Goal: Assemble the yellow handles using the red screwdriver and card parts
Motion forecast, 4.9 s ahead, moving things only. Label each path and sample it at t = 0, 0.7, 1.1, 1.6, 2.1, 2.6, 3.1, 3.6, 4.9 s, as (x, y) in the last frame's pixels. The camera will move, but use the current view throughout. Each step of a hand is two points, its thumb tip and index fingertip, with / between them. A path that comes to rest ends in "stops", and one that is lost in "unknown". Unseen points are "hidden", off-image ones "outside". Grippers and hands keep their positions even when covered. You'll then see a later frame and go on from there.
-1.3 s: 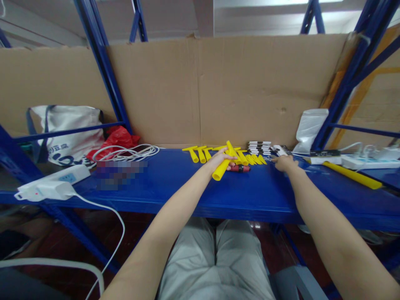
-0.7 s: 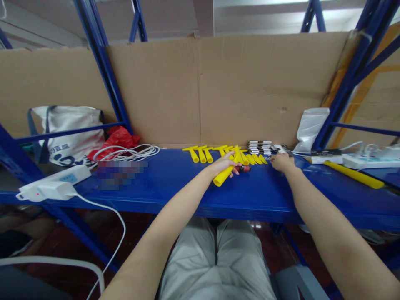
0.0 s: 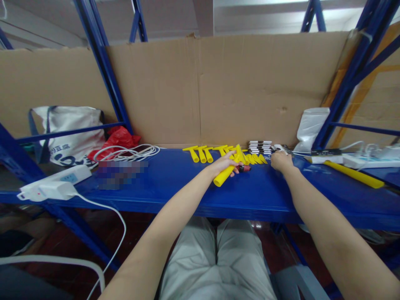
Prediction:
left hand: (238, 164)/(236, 151) (240, 165)/(239, 151) (239, 167)/(240, 152) (241, 171)/(241, 151) (238, 169)/(240, 149) (238, 170)/(243, 150) (239, 168)/(243, 148) (240, 168)/(244, 147) (230, 159)/(226, 146)
right hand: (273, 159)/(271, 158) (244, 152)/(245, 153) (243, 152)/(244, 154) (243, 153)/(244, 154) (242, 152)/(244, 150) (241, 153)/(244, 152) (242, 151)/(245, 149) (243, 151)/(244, 151) (243, 168)/(245, 167)

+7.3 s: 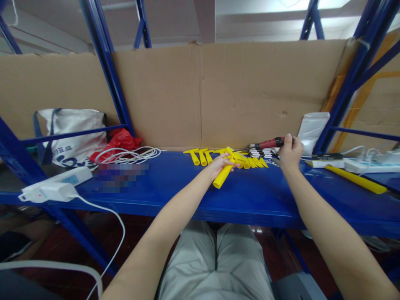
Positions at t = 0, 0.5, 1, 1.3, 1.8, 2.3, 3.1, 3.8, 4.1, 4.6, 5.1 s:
red and black screwdriver: (266, 145) (265, 145) (257, 145) (255, 143) (258, 146) (258, 144) (255, 144) stops
right hand: (289, 133)/(281, 140) (285, 134)/(281, 138) (274, 134)/(274, 135) (275, 132)/(272, 137) (275, 134)/(278, 141) (278, 132)/(280, 142) (275, 133)/(278, 142) (273, 134)/(276, 143) (273, 135)/(273, 141) (273, 135)/(277, 142) (271, 136)/(273, 141)

